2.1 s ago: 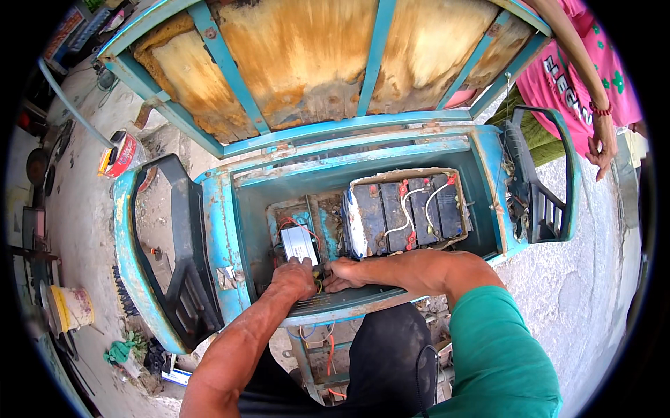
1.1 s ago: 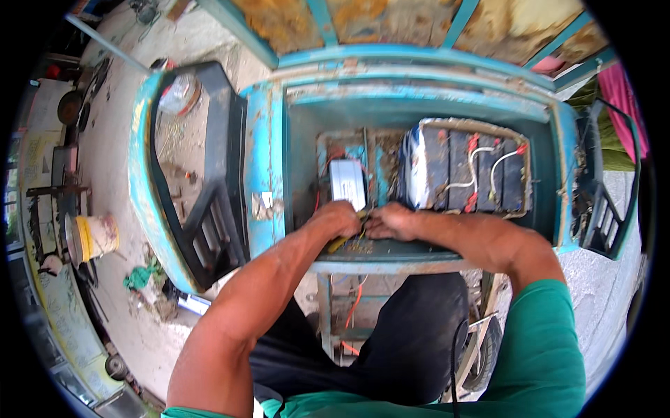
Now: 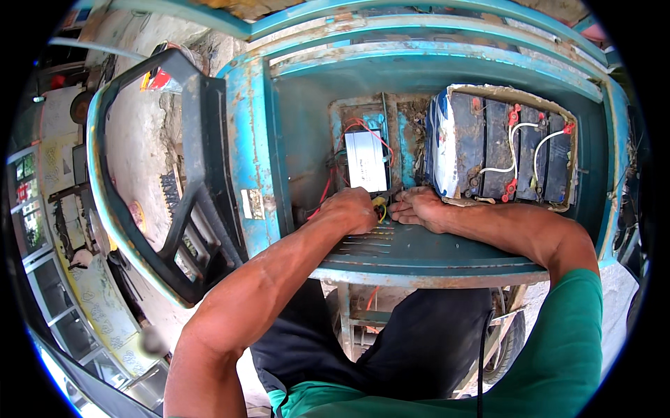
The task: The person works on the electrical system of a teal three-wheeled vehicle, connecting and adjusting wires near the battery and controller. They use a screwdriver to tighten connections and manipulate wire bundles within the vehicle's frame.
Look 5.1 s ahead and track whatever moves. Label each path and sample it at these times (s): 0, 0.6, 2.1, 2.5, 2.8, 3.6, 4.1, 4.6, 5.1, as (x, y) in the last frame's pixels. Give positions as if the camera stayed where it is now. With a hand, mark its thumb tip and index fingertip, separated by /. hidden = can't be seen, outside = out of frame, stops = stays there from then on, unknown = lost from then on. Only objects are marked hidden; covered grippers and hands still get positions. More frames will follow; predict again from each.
left hand: (368, 217)/(355, 215) (358, 223)/(358, 215) (356, 230)/(359, 217) (359, 230)/(360, 220) (366, 230)/(363, 226) (350, 227)/(350, 223) (356, 229)/(354, 225) (351, 212)/(353, 203) (354, 225)/(350, 224)
right hand: (402, 193)/(395, 199) (390, 201)/(388, 206) (391, 202)/(388, 209) (392, 202)/(389, 209) (392, 201)/(391, 208) (389, 203)/(389, 215) (391, 202)/(387, 209) (389, 205)/(390, 215) (394, 200)/(388, 207)

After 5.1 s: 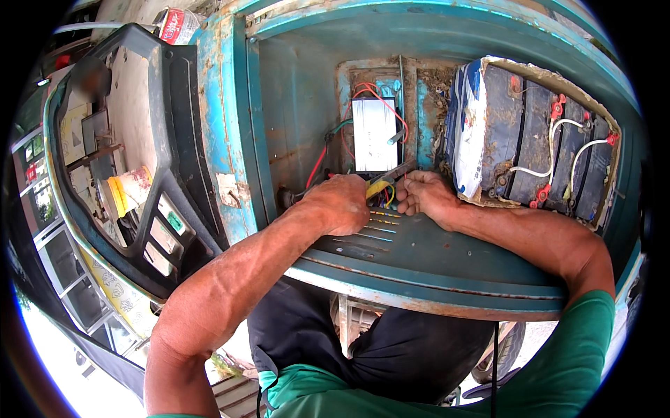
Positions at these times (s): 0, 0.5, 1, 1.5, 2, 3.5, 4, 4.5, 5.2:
yellow-handled scissors: (377, 186) (376, 188) (379, 192) (375, 188) (377, 186) (376, 187) (379, 190) (380, 191) (373, 164)
left hand: (354, 209)/(351, 206) (355, 210)/(350, 208) (355, 215)/(354, 212) (351, 208)/(353, 199) (356, 210)/(350, 206) (361, 208)/(353, 206) (363, 210)/(358, 208) (363, 211)/(358, 209) (348, 190)/(349, 180)

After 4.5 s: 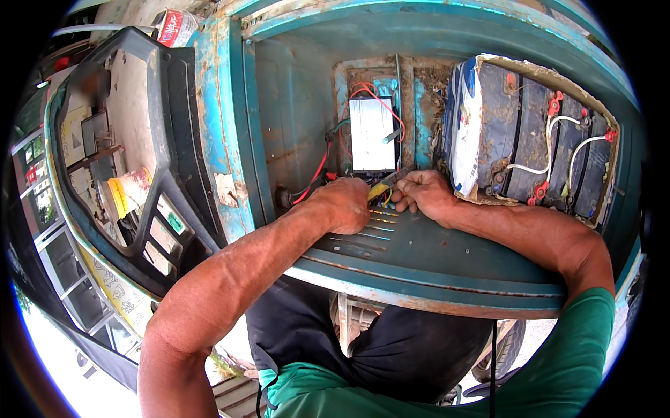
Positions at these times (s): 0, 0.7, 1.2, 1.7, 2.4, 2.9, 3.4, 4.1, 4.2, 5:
yellow-handled scissors: (378, 189) (370, 162) (374, 176) (373, 181) (372, 187) (370, 192) (368, 192) (363, 198) (363, 198) (367, 192)
left hand: (360, 209)/(356, 207) (345, 189)/(347, 179) (346, 198)/(347, 190) (346, 204)/(344, 193) (342, 211)/(340, 201) (339, 215)/(339, 203) (346, 214)/(341, 200) (342, 215)/(336, 204) stops
right hand: (399, 182)/(394, 190) (395, 186)/(391, 196) (397, 180)/(392, 184) (396, 178)/(395, 191) (406, 179)/(401, 178) (404, 178)/(401, 178) (403, 178)/(400, 182) (394, 182)/(398, 193) (394, 182)/(398, 193) (400, 182)/(393, 188)

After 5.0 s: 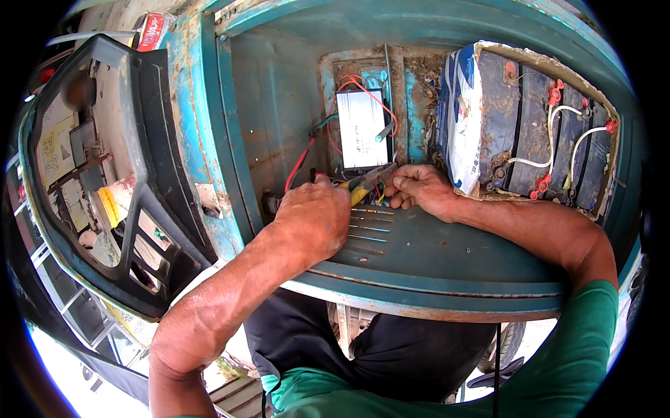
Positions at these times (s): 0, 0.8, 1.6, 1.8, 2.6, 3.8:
yellow-handled scissors: (360, 191) (362, 187) (363, 188) (364, 186) stops
left hand: (339, 215)/(328, 206) (358, 213)/(337, 208) (366, 212)/(339, 225) (363, 209)/(343, 207) (368, 212)/(349, 206) (356, 214)/(346, 204)

